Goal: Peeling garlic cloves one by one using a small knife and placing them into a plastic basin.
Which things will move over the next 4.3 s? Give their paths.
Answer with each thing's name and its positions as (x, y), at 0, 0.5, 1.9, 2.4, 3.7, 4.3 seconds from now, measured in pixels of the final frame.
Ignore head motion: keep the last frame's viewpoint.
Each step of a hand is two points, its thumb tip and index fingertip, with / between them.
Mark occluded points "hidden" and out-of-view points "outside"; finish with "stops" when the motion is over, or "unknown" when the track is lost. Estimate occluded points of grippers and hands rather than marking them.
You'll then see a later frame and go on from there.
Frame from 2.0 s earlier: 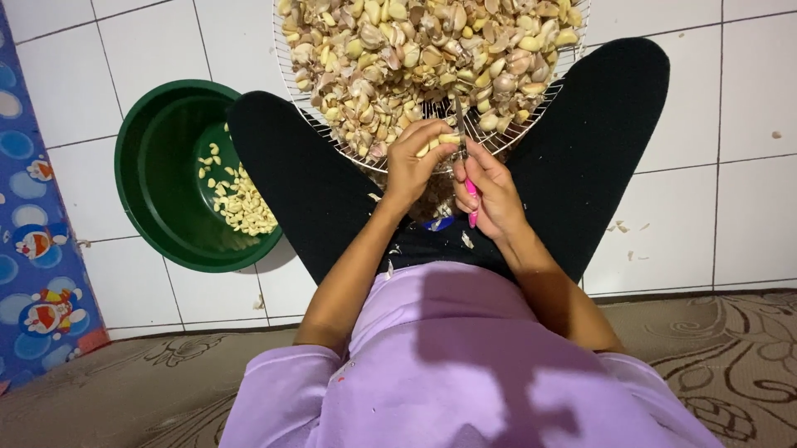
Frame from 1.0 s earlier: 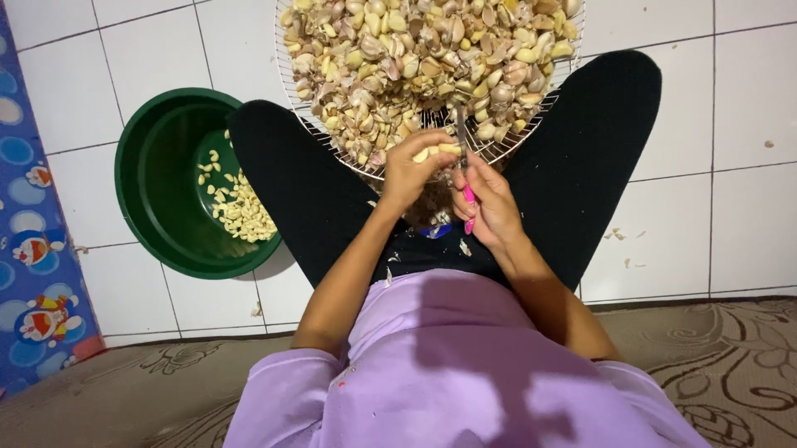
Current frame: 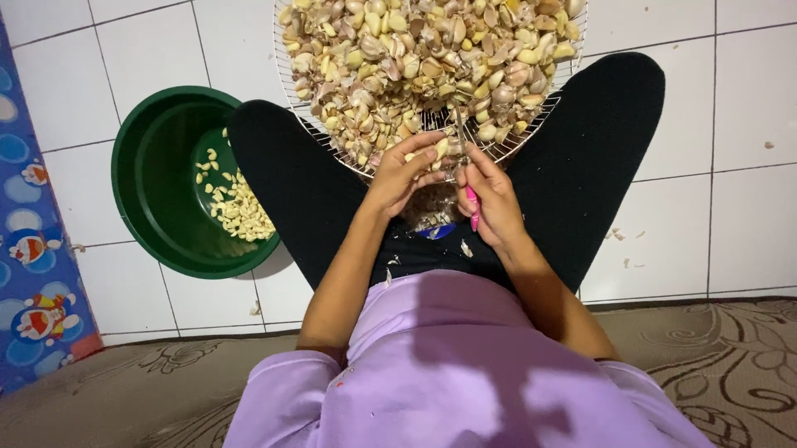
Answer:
small knife with pink handle: (464, 168) (469, 165) (419, 224) (462, 176) (464, 163) (465, 163)
bunch of pale garlic cloves: (431, 153) (427, 173) hidden (419, 153) (422, 168) (424, 168)
left hand: (435, 150)/(439, 134) (426, 143)/(437, 144) (408, 132)/(411, 138) (447, 153)/(444, 142) (440, 148)/(443, 141) (445, 153)/(449, 144)
right hand: (472, 167)/(466, 142) (476, 170)/(470, 141) (430, 232)/(414, 197) (466, 171)/(459, 143) (469, 167)/(465, 141) (474, 165)/(463, 145)

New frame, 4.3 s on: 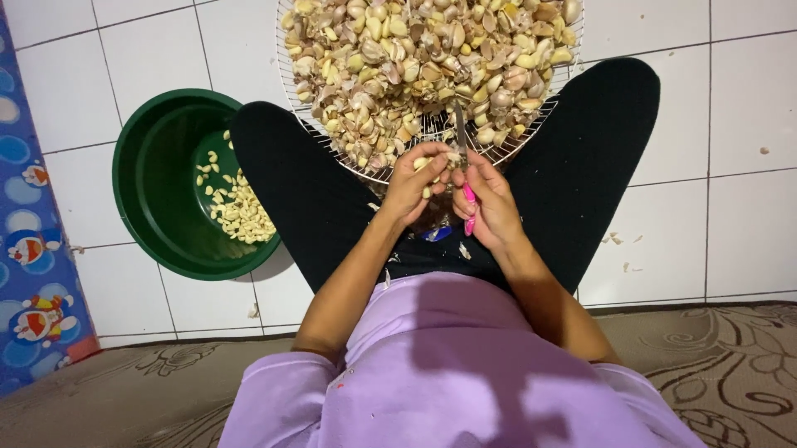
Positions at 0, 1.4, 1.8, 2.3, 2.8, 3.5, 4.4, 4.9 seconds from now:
small knife with pink handle: (464, 167) (453, 173) (469, 176) (458, 181) (461, 178) (426, 228) (459, 169) (451, 174)
bunch of pale garlic cloves: (423, 172) (420, 174) (418, 172) (421, 170) (358, 139) hidden hidden hidden
left hand: (445, 156)/(448, 148) (439, 161)/(442, 151) (438, 160)/(440, 151) (444, 152)/(442, 149) (346, 140)/(350, 139) (145, 192)/(154, 192) (434, 155)/(440, 144) (430, 157)/(437, 148)
right hand: (473, 169)/(462, 149) (458, 180)/(460, 151) (472, 170)/(470, 144) (465, 174)/(462, 150) (471, 183)/(456, 158) (419, 245)/(419, 226) (468, 172)/(459, 145) (459, 180)/(452, 154)

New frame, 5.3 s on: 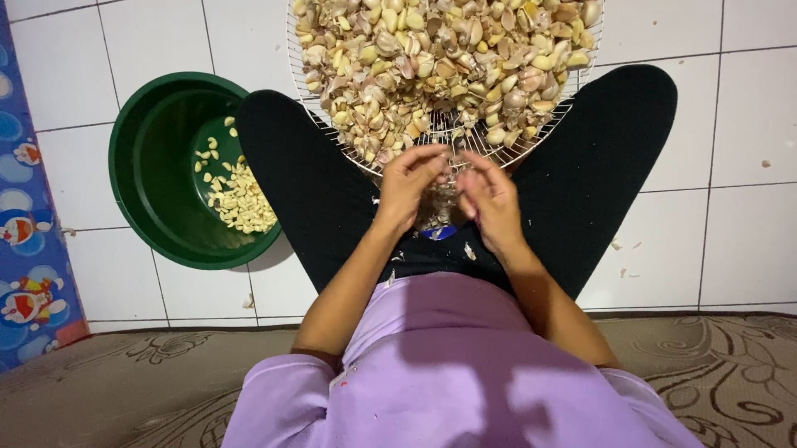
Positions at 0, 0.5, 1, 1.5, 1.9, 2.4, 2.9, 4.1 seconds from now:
small knife with pink handle: (461, 178) (460, 172) (451, 194) (428, 225) (444, 198) (459, 175) (458, 178) (468, 172)
garlic clove: hidden hidden hidden hidden (427, 137) (450, 158) stops
left hand: (442, 159)/(442, 145) (437, 161)/(436, 149) (447, 174)/(446, 154) (424, 123)/(430, 124) (436, 133)/(427, 125) (445, 158)/(444, 150) (446, 153)/(450, 149) (441, 158)/(441, 156)
right hand: (470, 176)/(467, 150) (468, 180)/(460, 155) (460, 189)/(448, 172) (424, 235)/(427, 231) (446, 200)/(445, 164) (466, 185)/(460, 154) (466, 181)/(462, 155) (474, 177)/(465, 153)

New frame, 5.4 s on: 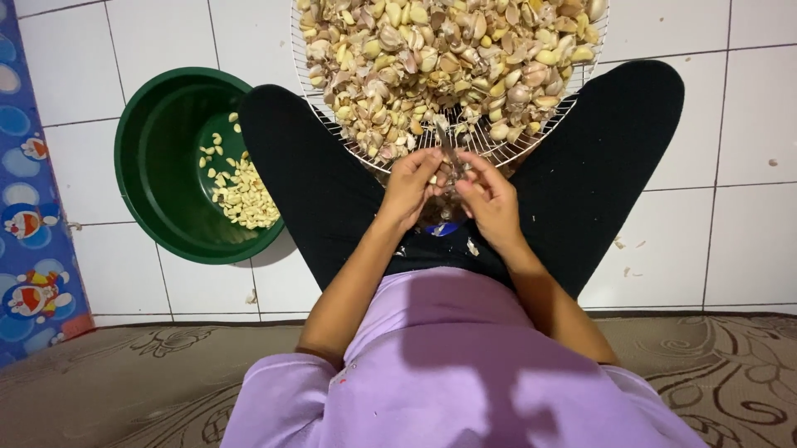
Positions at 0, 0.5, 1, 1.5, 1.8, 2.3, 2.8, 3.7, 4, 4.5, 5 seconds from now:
small knife with pink handle: (455, 168) (461, 171) (447, 176) (437, 203) (431, 218) (451, 195) (473, 169) (471, 169) (485, 167) (459, 173) (467, 170)
garlic clove: (445, 159) (446, 160) (435, 168) (399, 150) hidden hidden hidden hidden hidden hidden hidden
garlic clove: hidden hidden hidden hidden hidden hidden (452, 135) (451, 150) (440, 149) (447, 159) (437, 164)
left hand: (437, 153)/(448, 155) (437, 152)/(447, 148) (429, 152)/(434, 164) (389, 124)/(406, 124) (419, 128)/(419, 130) (419, 125)/(418, 129) (447, 137)/(449, 125) (459, 161)/(454, 137) (434, 152)/(438, 137) (435, 159)/(440, 149) (450, 166)/(454, 140)
right hand: (459, 182)/(464, 153) (466, 177)/(469, 148) (454, 192)/(454, 161) (459, 196)/(446, 171) (429, 230)/(434, 225) (458, 195)/(445, 166) (479, 172)/(476, 141) (479, 173)/(467, 146) (490, 168)/(488, 140) (465, 182)/(463, 155) (473, 178)/(463, 154)

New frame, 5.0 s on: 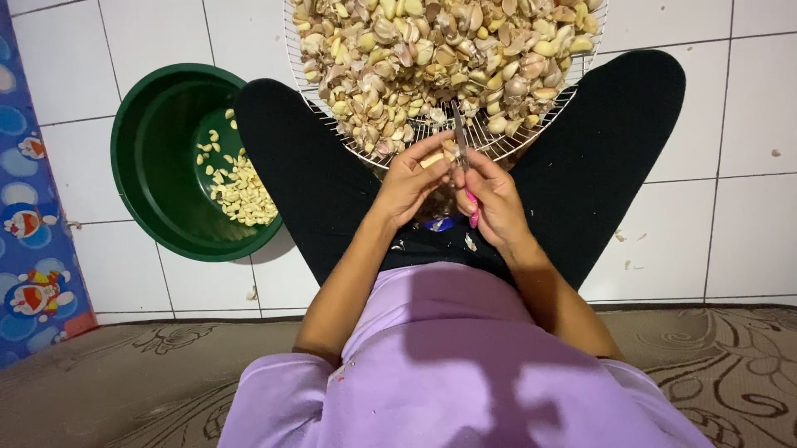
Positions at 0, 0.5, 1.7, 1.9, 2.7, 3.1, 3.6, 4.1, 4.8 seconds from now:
small knife with pink handle: (464, 164) (479, 166) (452, 167) (453, 169) (443, 176) (450, 174) (458, 174) (428, 215) (451, 213)
garlic clove: (435, 158) (454, 155) (441, 177) (442, 176) (443, 167) (444, 171) (441, 171) hidden hidden
left hand: (447, 161)/(451, 134) (451, 160)/(463, 146) (439, 164)/(443, 166) (438, 163)/(445, 166) (430, 151)/(436, 172) (436, 151)/(446, 178) (442, 177)/(445, 163) (433, 122)/(437, 111) (435, 208)/(453, 187)
right hand: (471, 172)/(461, 148) (491, 169)/(477, 147) (456, 187)/(462, 160) (456, 187)/(460, 164) (441, 196)/(448, 158) (456, 181)/(454, 156) (468, 181)/(455, 163) (428, 239)/(418, 200) (435, 223)/(433, 218)

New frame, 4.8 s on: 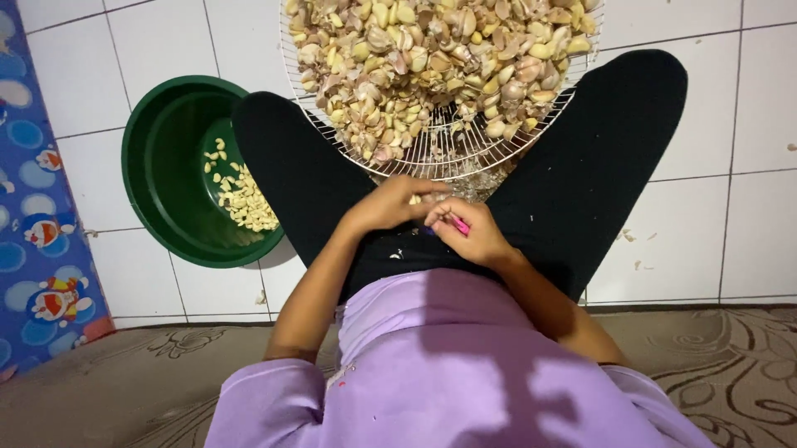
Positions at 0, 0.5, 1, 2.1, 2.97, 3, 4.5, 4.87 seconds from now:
small knife with pink handle: (448, 217) (451, 188) (454, 160) (453, 195) (456, 166) (456, 166) (463, 159) (465, 159)
garlic clove: hidden hidden hidden hidden (449, 141) (449, 141) (447, 148) (415, 157)
left hand: (432, 211)/(449, 191) (433, 141)/(434, 140) (451, 163)/(443, 163) (418, 117)/(419, 112) (447, 153)/(453, 141) (446, 153)/(453, 141) (437, 146)/(447, 134) (438, 141)/(440, 131)
right hand: (432, 227)/(430, 222) (471, 172)/(472, 143) (455, 177)/(459, 150) (432, 207)/(433, 199) (458, 171)/(461, 140) (457, 172)/(460, 140) (471, 165)/(461, 145) (471, 164)/(461, 143)

